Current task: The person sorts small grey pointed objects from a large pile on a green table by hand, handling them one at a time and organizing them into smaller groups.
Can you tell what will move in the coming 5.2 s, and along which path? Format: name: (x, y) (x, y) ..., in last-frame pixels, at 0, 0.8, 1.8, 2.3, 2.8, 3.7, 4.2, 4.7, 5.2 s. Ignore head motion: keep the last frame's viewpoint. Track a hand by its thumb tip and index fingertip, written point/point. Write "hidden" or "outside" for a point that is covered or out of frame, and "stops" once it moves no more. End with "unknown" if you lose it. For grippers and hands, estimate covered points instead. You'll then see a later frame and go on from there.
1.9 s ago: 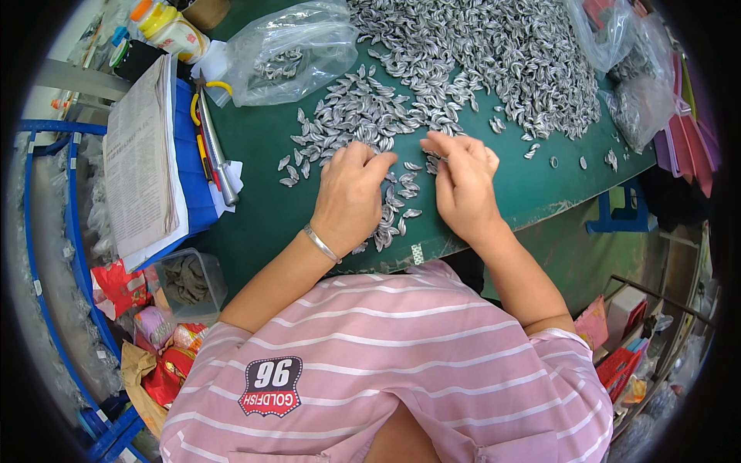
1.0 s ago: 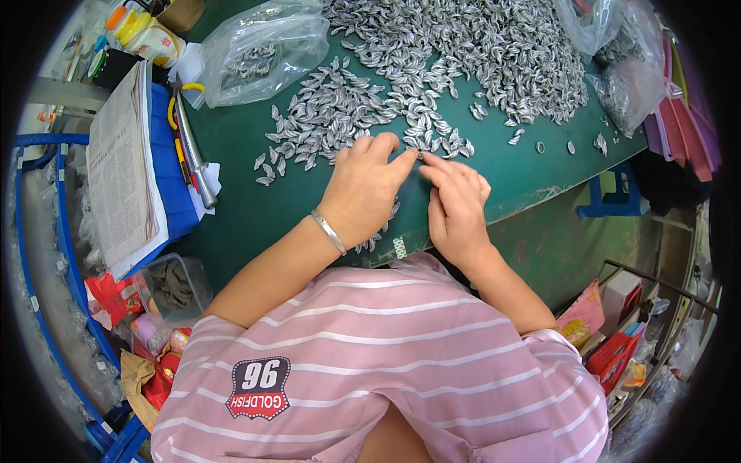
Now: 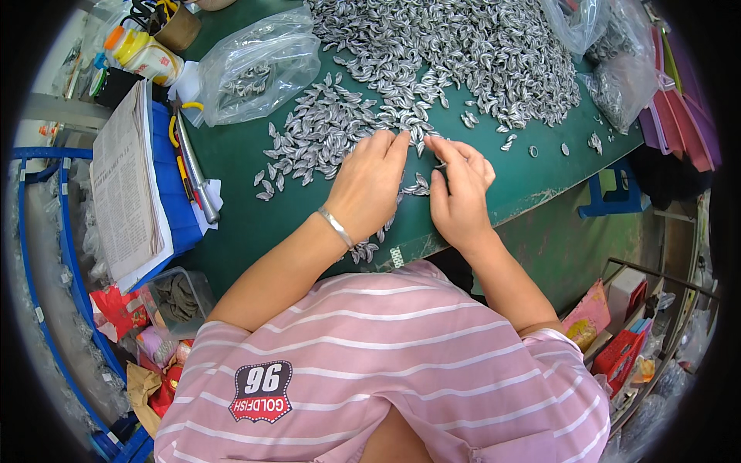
handful of grey leaf-shaped pieces: (382, 226) (382, 226) (382, 226) (349, 227) hidden hidden hidden hidden hidden
left hand: (385, 172)/(403, 158) (390, 180)/(411, 171) (395, 187)/(410, 164) (359, 244)/(332, 198) (348, 237)/(334, 203) (342, 236)/(343, 216) (281, 194)/(266, 167) (298, 183)/(291, 161) (298, 184)/(298, 170)
right hand: (438, 175)/(429, 145) (453, 202)/(441, 179) (446, 186)/(448, 153) (353, 262)/(334, 205) (366, 216)/(367, 208) outside (411, 238)/(381, 210) (386, 195)/(404, 190) (390, 191)/(406, 188)

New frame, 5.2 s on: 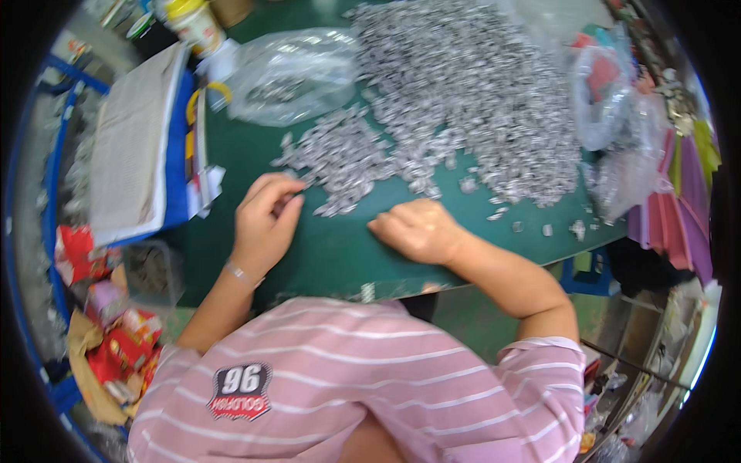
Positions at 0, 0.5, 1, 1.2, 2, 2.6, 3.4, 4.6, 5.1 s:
left hand: (295, 199)/(299, 187) (282, 210)/(285, 201) (330, 229)/(331, 221) (324, 239)/(326, 231) (323, 221)/(326, 209) (343, 222)/(350, 205) (333, 200)/(339, 182) (332, 232)/(338, 219) (345, 236)/(349, 221)
right hand: (377, 229)/(393, 230) (606, 75)/(606, 80) (368, 234)/(343, 215) (388, 229)/(372, 208) (377, 235)/(378, 227) (389, 217)/(377, 198) (383, 213)/(358, 189) (390, 216)/(386, 202) (363, 237)/(357, 224)

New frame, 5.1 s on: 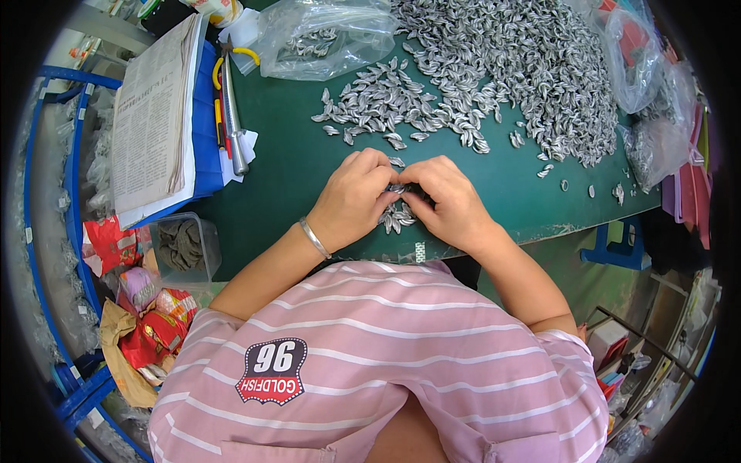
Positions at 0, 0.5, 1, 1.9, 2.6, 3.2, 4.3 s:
left hand: (392, 194)/(396, 177) (388, 176)/(399, 157) (363, 172)/(367, 161) (373, 187)/(375, 179) (366, 149)/(376, 131) (365, 163)/(366, 143) (372, 154)/(380, 130)
right hand: (411, 194)/(406, 179) (433, 169)/(414, 152) (427, 182)/(397, 159) (416, 195)/(396, 174) (421, 160)/(398, 142) (429, 154)/(422, 142) (411, 148)/(385, 131)

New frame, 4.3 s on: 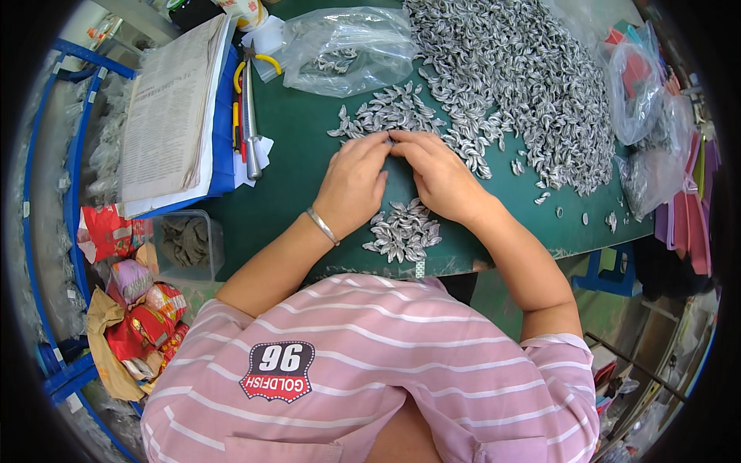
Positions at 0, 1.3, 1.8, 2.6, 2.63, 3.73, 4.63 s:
left hand: (380, 172)/(390, 150) (375, 194)/(370, 186) (383, 174)/(385, 165) (392, 190)/(396, 178) (393, 196)/(398, 185) (386, 156)/(386, 151) (336, 67)/(338, 60)
right hand: (418, 169)/(395, 152) (428, 169)/(420, 157) (417, 171)/(416, 155) (431, 191)/(421, 185) (431, 193)/(418, 188) (411, 201)/(409, 193) (426, 162)/(423, 156)

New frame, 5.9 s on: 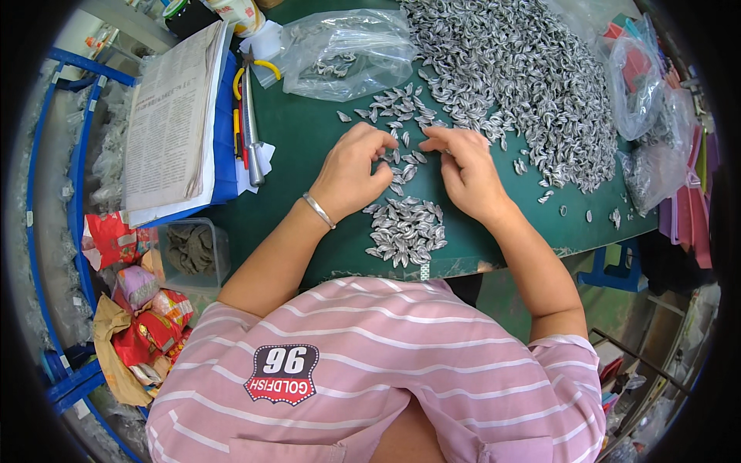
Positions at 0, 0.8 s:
left hand: (383, 164)/(392, 145) (383, 186)/(391, 168)
right hand: (447, 156)/(429, 132) (444, 189)/(438, 172)

